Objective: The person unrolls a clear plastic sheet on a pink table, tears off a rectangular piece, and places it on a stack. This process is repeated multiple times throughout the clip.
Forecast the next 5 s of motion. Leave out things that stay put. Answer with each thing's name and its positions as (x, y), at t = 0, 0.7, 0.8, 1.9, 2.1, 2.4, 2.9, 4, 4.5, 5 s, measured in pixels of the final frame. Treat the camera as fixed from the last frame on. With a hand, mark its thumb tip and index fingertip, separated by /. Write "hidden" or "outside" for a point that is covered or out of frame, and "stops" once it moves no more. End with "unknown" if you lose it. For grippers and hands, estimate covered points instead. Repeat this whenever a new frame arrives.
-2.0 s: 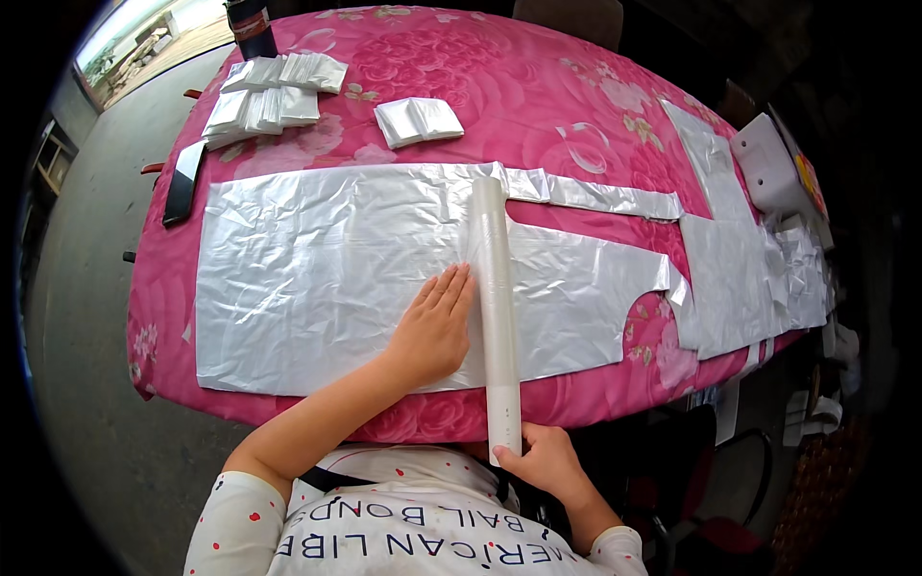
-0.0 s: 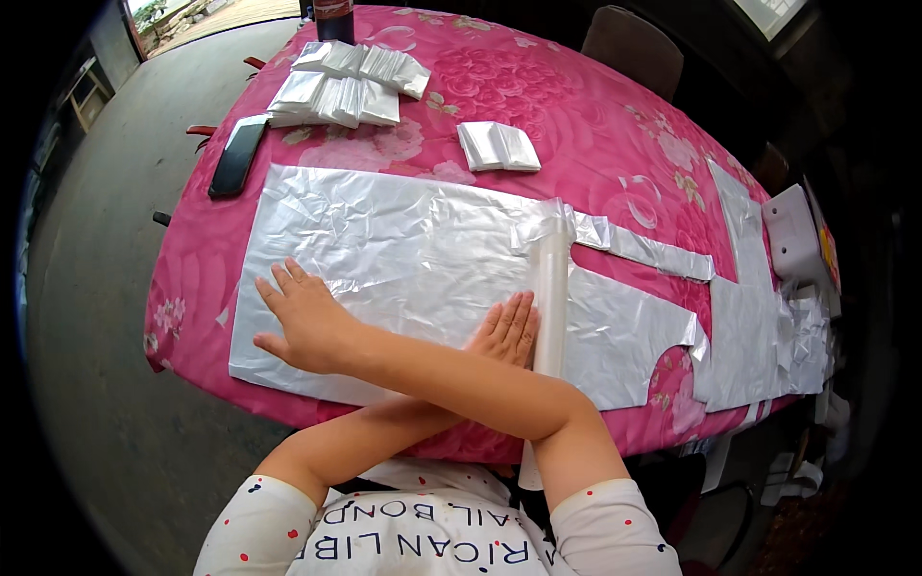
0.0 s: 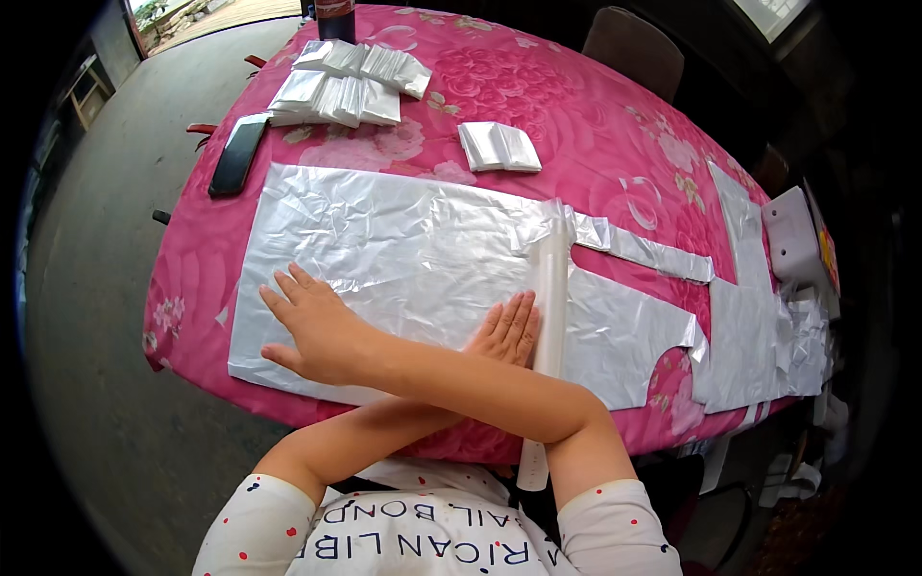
white plastic tube: (549, 343) (543, 347) (539, 346) (314, 325) (288, 305) (271, 309) (345, 321) (370, 399) (368, 414) (399, 464)
clear plastic bag: (421, 281) (413, 285) (412, 285) (313, 284) (295, 264) (277, 275) (353, 278) (397, 361) (428, 349) (508, 319)
left hand: (525, 361)/(535, 310) (507, 205)/(521, 229) (507, 208)/(514, 226) (263, 392)/(261, 364) (278, 417)/(243, 372) (290, 437)/(260, 383) (316, 459)/(359, 429) (329, 450)/(356, 460) (324, 471)/(343, 467) (306, 486)/(320, 458)
right hand: (276, 344)/(274, 284) (561, 366)/(566, 325) (551, 373)/(554, 327) (301, 321)/(288, 279) (249, 296)/(253, 263) (254, 273)/(284, 217) (328, 255)/(347, 226) (466, 268)/(463, 275) (519, 255)/(519, 265) (584, 235)/(581, 242)

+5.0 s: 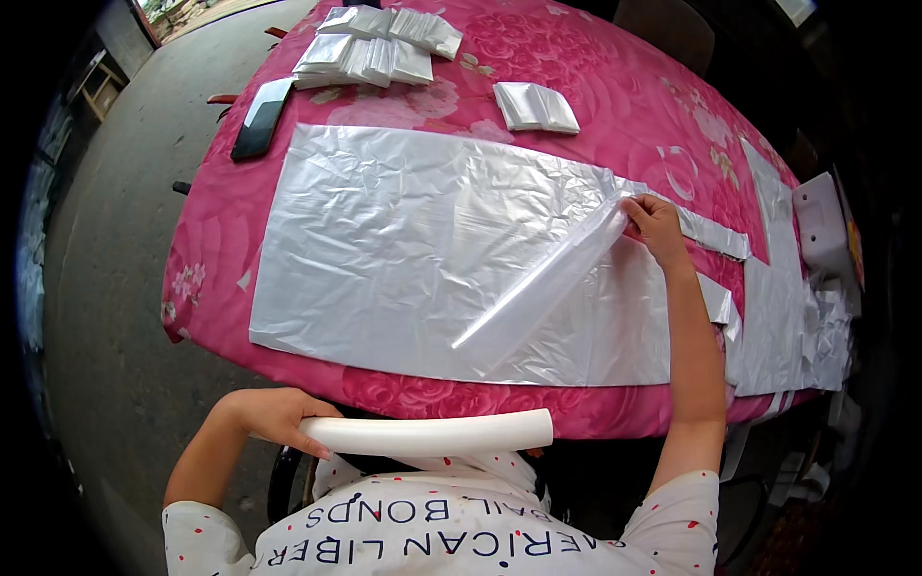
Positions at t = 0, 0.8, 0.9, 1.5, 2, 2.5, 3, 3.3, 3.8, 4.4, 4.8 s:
white plastic tube: (428, 436) (475, 320) (475, 322) (600, 223) (496, 277) (501, 198) stops
clear plastic bag: (545, 285) (489, 269) (484, 273) (485, 279) (477, 305) (474, 308) (477, 329) (481, 328) (486, 286) (488, 284) (485, 309)
left hand: (328, 460)/(344, 430) (467, 431)/(486, 361) (474, 434)/(488, 364) (470, 435)/(492, 367) (463, 414)/(497, 383) (442, 425)/(471, 407) (442, 397)/(472, 354) (453, 360)/(472, 315) (480, 363)/(481, 301) (461, 333)/(481, 290) (459, 362)/(485, 334)
right hand: (623, 200)/(619, 208) (547, 180)/(552, 168) (531, 217)/(536, 188) (615, 276)/(627, 236) (521, 296)/(504, 259) (509, 289)/(482, 255) (496, 367)/(479, 343) (501, 344)/(495, 326) (497, 308)/(503, 319) (517, 299)/(498, 272) (511, 326)/(489, 315)

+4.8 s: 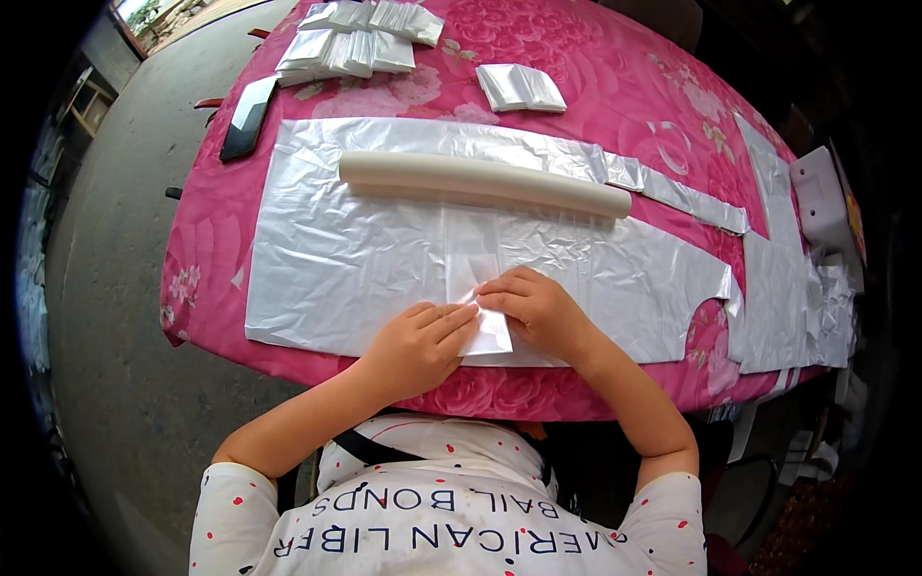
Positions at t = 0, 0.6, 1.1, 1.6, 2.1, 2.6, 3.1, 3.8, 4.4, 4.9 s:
white plastic tube: (487, 180) (487, 180) (487, 180) (487, 180) (487, 180) (487, 180) (487, 180) (487, 180) (522, 260) (560, 289)
clear plastic bag: (477, 292) (469, 273) (478, 270) (476, 274) (476, 273) (468, 244) (459, 214) (553, 89) stops
clear plastic bag: (429, 243) (429, 243) (429, 243) (429, 243) (429, 243) (429, 243) (429, 243) (429, 243) (429, 243) (560, 252)
left hand: (454, 348)/(478, 318) (454, 290)/(431, 240) (472, 302)/(478, 246) (511, 344)/(478, 249) (425, 393)/(429, 354) (375, 414)/(378, 413) (384, 378)/(375, 336) (407, 377)/(408, 337) (542, 345)/(544, 289) (570, 373)/(565, 341)
right hand: (505, 309)/(481, 299) (494, 287)/(495, 291) (497, 282)/(499, 293) (498, 303)/(509, 295) (448, 292)/(451, 234) (361, 428)/(343, 372) (492, 207)/(496, 205) (567, 149)/(576, 124) (593, 333)/(598, 290) (722, 295)/(723, 286)

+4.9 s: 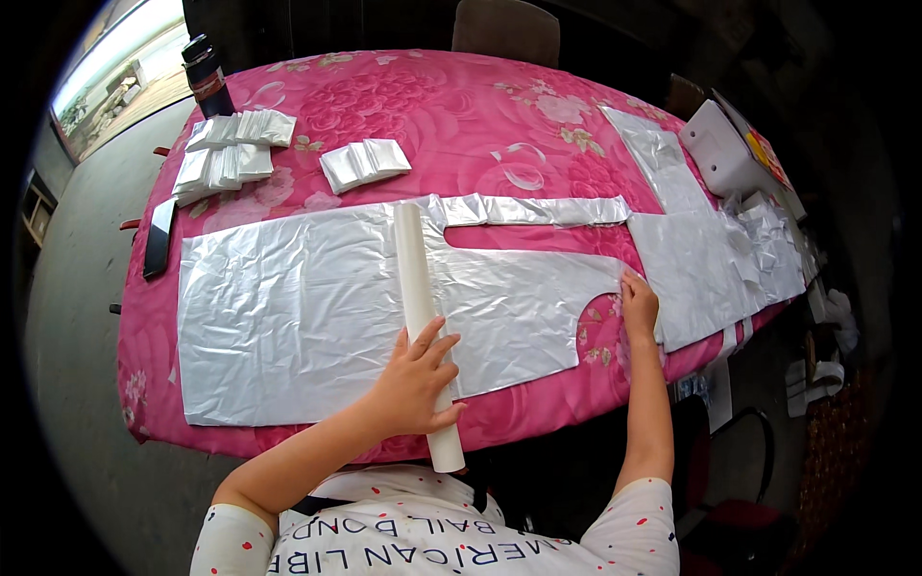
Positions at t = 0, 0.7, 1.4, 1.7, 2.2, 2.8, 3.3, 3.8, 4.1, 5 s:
white plastic tube: (424, 334) (426, 339) (430, 336) (430, 336) (437, 333) (452, 340) stops
clear plastic bag: (403, 302) (404, 312) (379, 316) (383, 313) (357, 310) (334, 313) (339, 305) (333, 304) (318, 303) (292, 307)
left hand: (459, 406)/(447, 378) (438, 371)/(431, 331) (383, 348)/(388, 341) (351, 345)/(357, 343) (225, 341)/(229, 339) (416, 351)/(413, 305) (430, 363)/(417, 311) (430, 369)/(416, 312) (433, 371)/(417, 313) (374, 245)/(387, 234)
right hand: (626, 285)/(625, 276) (458, 330)/(457, 289) (483, 349)/(493, 310) (568, 310)/(585, 282) (446, 447)/(469, 435) (463, 458)/(480, 445) (430, 304)/(458, 327) (558, 194)/(548, 185) (564, 130)/(547, 110) (417, 337)/(410, 297)

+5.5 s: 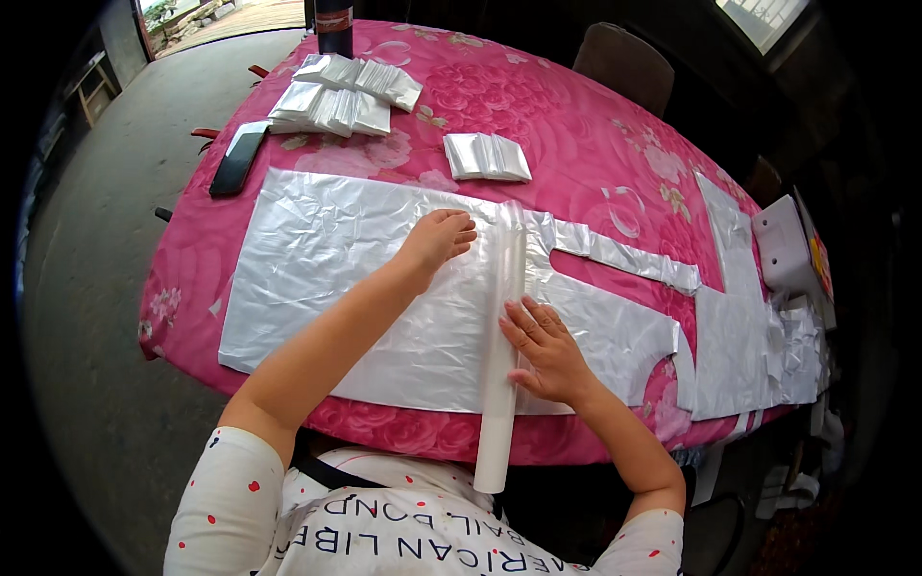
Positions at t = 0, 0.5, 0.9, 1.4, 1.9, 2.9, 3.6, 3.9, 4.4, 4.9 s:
white plastic tube: (504, 353) (357, 329) (301, 327) (293, 313) (368, 278) (375, 324) (351, 399) (350, 418) (406, 377) (428, 360)
clear plastic bag: (396, 288) (349, 280) (300, 273) (291, 267) (377, 234) (390, 282) (375, 360) (462, 322) (448, 325) (445, 321)
left hand: (464, 213)/(465, 220) (261, 323)/(273, 311) (273, 400)/(255, 361) (267, 449)/(299, 395) (345, 391)/(352, 378) (341, 382)/(362, 389) (319, 451)/(336, 456) (294, 482)/(300, 473) (367, 388)/(373, 351) (417, 465)/(442, 407)
right hand: (502, 371)/(501, 320) (357, 353)/(341, 308) (273, 319)/(265, 281) (278, 263)/(288, 240) (324, 271)/(347, 239) (346, 321)/(364, 300) (432, 287)/(432, 291) (544, 241)/(546, 245) (501, 240)/(502, 243) (486, 248)/(499, 220)

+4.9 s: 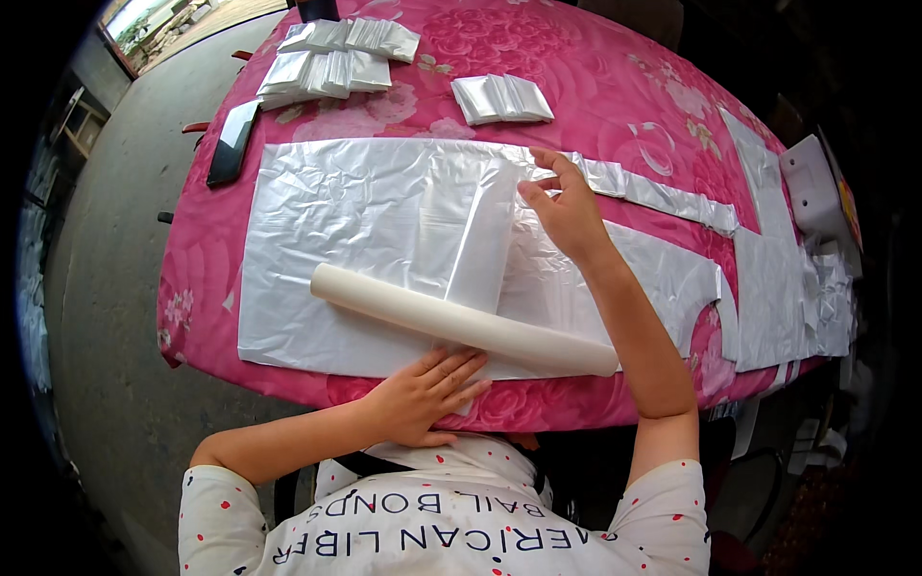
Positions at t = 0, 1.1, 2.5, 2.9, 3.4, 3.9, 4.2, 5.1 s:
white plastic tube: (464, 325) (487, 228) (488, 192) stops
clear plastic bag: (478, 281) (465, 294) (471, 279) (469, 258) (474, 260) (477, 322) (479, 304) (476, 286)
left hand: (460, 440)/(483, 375) (459, 423)/(490, 395) (445, 318)/(432, 258) (467, 349)/(464, 288) (448, 313)/(465, 270) (440, 362)/(473, 334) (454, 338)/(465, 305) (512, 342)/(478, 251)
right hand: (516, 196)/(526, 166) (508, 247)/(487, 212) (489, 298)/(489, 302) (487, 298)/(498, 274) (506, 291)/(481, 256) (500, 345)/(483, 333) (502, 321)/(499, 315) (493, 294)/(503, 311)

